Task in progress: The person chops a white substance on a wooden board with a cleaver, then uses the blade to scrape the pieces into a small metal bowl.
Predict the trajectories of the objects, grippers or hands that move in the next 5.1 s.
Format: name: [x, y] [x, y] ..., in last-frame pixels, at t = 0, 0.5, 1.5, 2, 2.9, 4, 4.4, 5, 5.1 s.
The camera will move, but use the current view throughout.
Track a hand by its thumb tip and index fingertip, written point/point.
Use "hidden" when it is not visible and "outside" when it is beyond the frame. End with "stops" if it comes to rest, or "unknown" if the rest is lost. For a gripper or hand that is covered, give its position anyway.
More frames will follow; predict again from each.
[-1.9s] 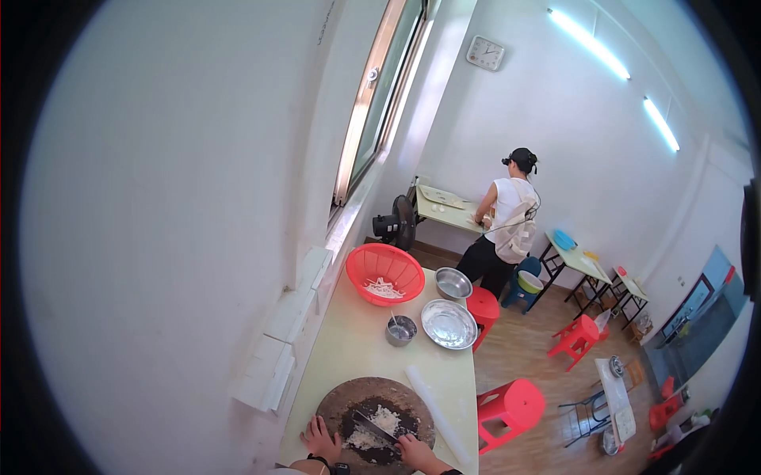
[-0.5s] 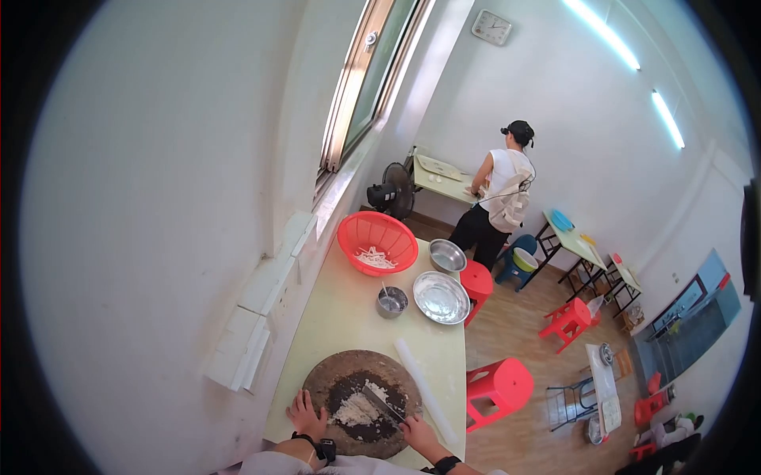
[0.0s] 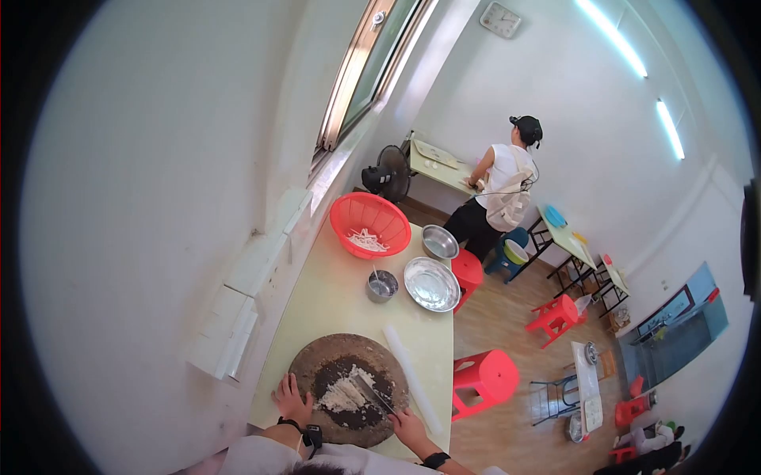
steel cleaver: [375, 395] [384, 386] [368, 388] [357, 390] [342, 401] [347, 404] [356, 397] stops
right hand: [390, 417]/[396, 419] [396, 411]/[400, 412] [387, 411]/[388, 408] [377, 412]/[379, 410] [365, 421]/[367, 418] [369, 425]/[371, 422] [377, 418]/[380, 417] stops

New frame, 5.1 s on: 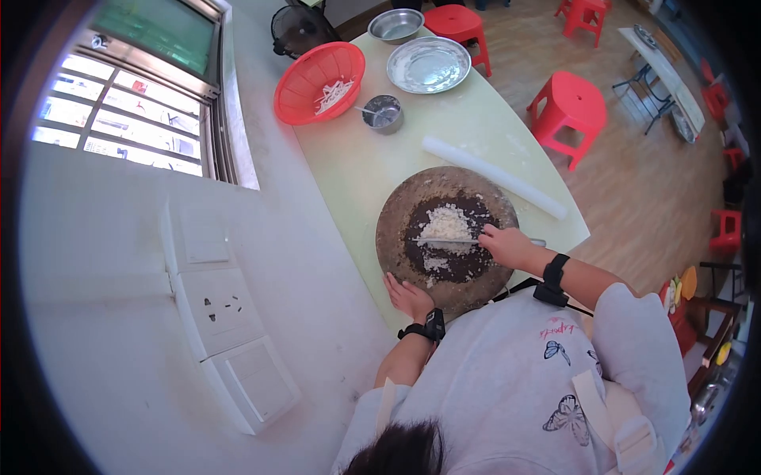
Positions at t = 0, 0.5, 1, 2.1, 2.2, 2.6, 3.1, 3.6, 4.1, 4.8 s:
steel cleaver: [451, 241] [442, 232] [438, 230] [440, 213] [435, 209] [439, 211] [441, 232] [455, 241] [451, 237] [448, 218]
right hand: [491, 251]/[486, 244] [484, 243]/[480, 237] [479, 241]/[476, 235] [480, 229]/[476, 225] [478, 228]/[473, 222] [476, 231]/[473, 223] [482, 247]/[480, 238] [493, 255]/[490, 248] [483, 246]/[489, 242] [479, 229]/[484, 226]

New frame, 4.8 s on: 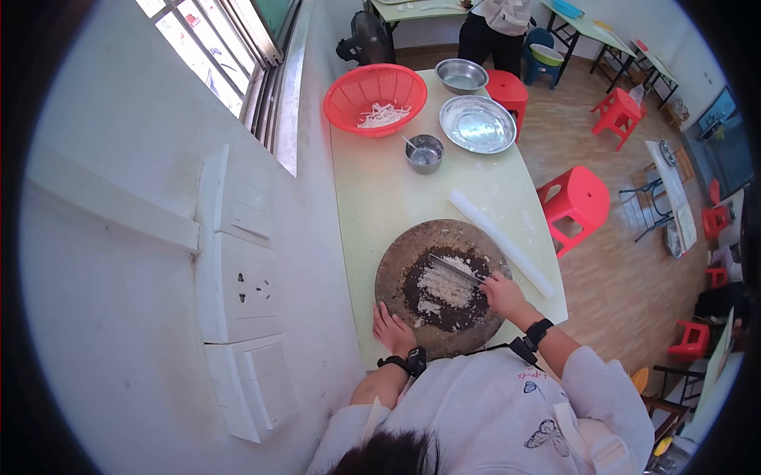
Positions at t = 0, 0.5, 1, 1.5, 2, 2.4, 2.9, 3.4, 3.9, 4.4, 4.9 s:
steel cleaver: [458, 270] [493, 244] [477, 235] [458, 241] [481, 245] [496, 240] [457, 266] [453, 258] [469, 239] [455, 237] [426, 254]
right hand: [483, 287]/[487, 286] [501, 262]/[505, 270] [490, 255]/[500, 259] [472, 253]/[486, 256] [499, 257]/[506, 264] [513, 250]/[519, 261] [478, 278]/[484, 278] [481, 278]/[479, 270] [489, 250]/[498, 253] [475, 250]/[483, 251] [449, 245]/[456, 244]

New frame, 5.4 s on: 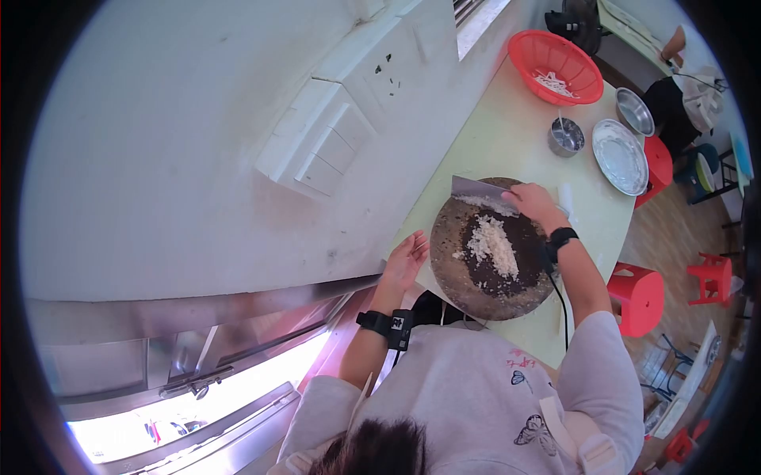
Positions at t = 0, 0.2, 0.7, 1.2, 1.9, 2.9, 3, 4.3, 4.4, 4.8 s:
steel cleaver: [484, 196] [481, 203] [475, 216] [497, 221] [529, 245] [521, 220] [523, 212] [550, 247] [543, 251] [527, 263]
left hand: [409, 235]/[419, 232] [402, 237]/[410, 245] [402, 239]/[406, 255] [436, 246]/[440, 244] [504, 239]/[510, 214] [494, 282]/[517, 267] [487, 281]/[508, 265] [505, 218]/[506, 200] [511, 217]/[513, 194] [518, 245]/[525, 209]
right hand: [506, 195]/[516, 200] [496, 206]/[510, 206] [494, 217]/[512, 210] [520, 233]/[533, 232] [544, 267]/[543, 275] [539, 246]/[536, 257] [539, 237]/[537, 248] [532, 264]/[526, 274] [526, 270]/[517, 278] [509, 284]/[488, 286]

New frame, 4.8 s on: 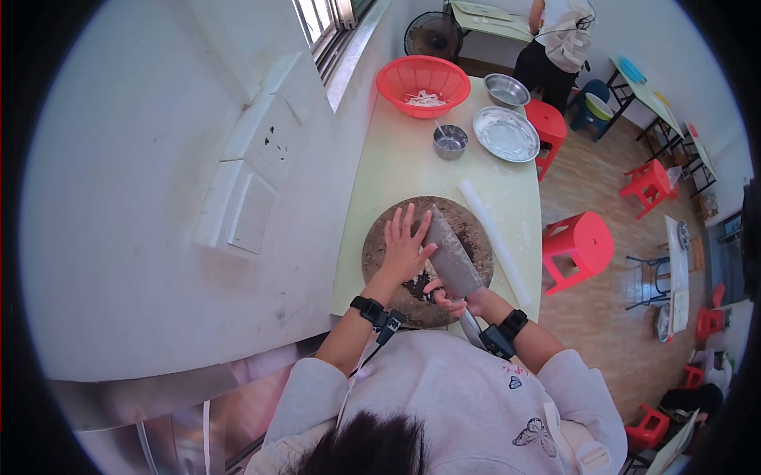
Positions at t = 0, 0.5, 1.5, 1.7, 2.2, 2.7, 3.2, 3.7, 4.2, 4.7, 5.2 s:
steel cleaver: [451, 256] [437, 261] [410, 257] [400, 255] [396, 253] [398, 248] [412, 258] [416, 264] [442, 263] [487, 276] [506, 272]
left hand: [436, 246]/[429, 214] [428, 251]/[422, 222] [411, 251]/[396, 229] [421, 261]/[398, 236] [436, 264]/[424, 243] [439, 266]/[438, 251] [430, 254]/[433, 244] [446, 241]/[441, 234] [441, 205]/[446, 196] [445, 164]/[440, 154] [440, 153]/[437, 151]
right hand: [444, 280]/[426, 291] [429, 282]/[413, 293] [439, 309]/[435, 297] [432, 307]/[432, 301] [425, 305]/[420, 294] [426, 300]/[421, 289] [436, 307]/[435, 300] [443, 318]/[434, 305] [477, 321]/[467, 312] [508, 342]/[498, 330] [518, 340]/[513, 327]

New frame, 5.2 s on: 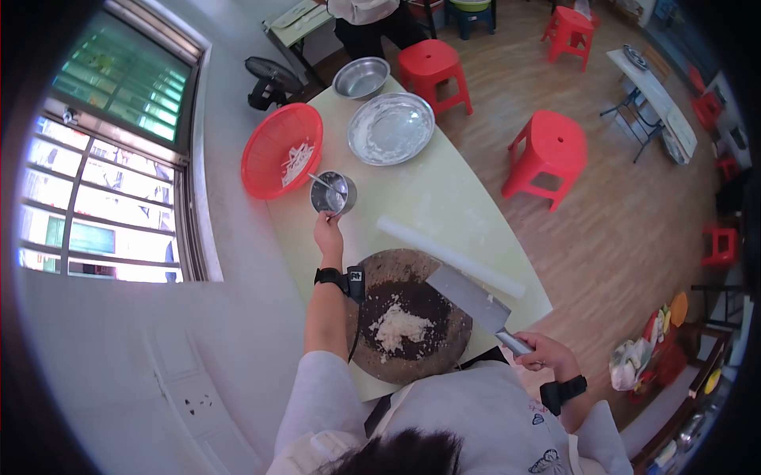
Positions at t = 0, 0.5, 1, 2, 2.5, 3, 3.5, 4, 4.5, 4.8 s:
steel cleaver: [470, 299] [442, 279] [443, 295] [417, 319] [420, 325] [412, 334] [396, 333] [381, 340] [371, 339] [369, 335]
small metal bowl with spoon: [333, 194] [316, 311] [340, 342] [340, 344] [346, 335] [355, 337] [380, 333] [378, 328] [371, 323] [369, 324]
pile of chopped white food: [400, 327] [400, 327] [400, 327] [391, 334] [396, 336] [389, 349] [377, 348] [363, 356] [351, 359] [374, 318]
left hand: [336, 216]/[332, 216] [328, 333]/[324, 332] [351, 359]/[347, 359] [355, 360]/[349, 357] [344, 347]/[337, 346] [350, 348]/[336, 337] [380, 346]/[362, 319] [383, 338]/[362, 317] [378, 335]/[358, 314] [376, 337]/[355, 315]
right hand: [517, 364]/[508, 348] [495, 337]/[479, 327] [487, 320]/[482, 323] [458, 342]/[468, 345] [467, 339]/[472, 346] [472, 335]/[482, 344] [444, 318]/[467, 323] [423, 338]/[454, 333] [426, 357]/[450, 343] [429, 361]/[449, 351]

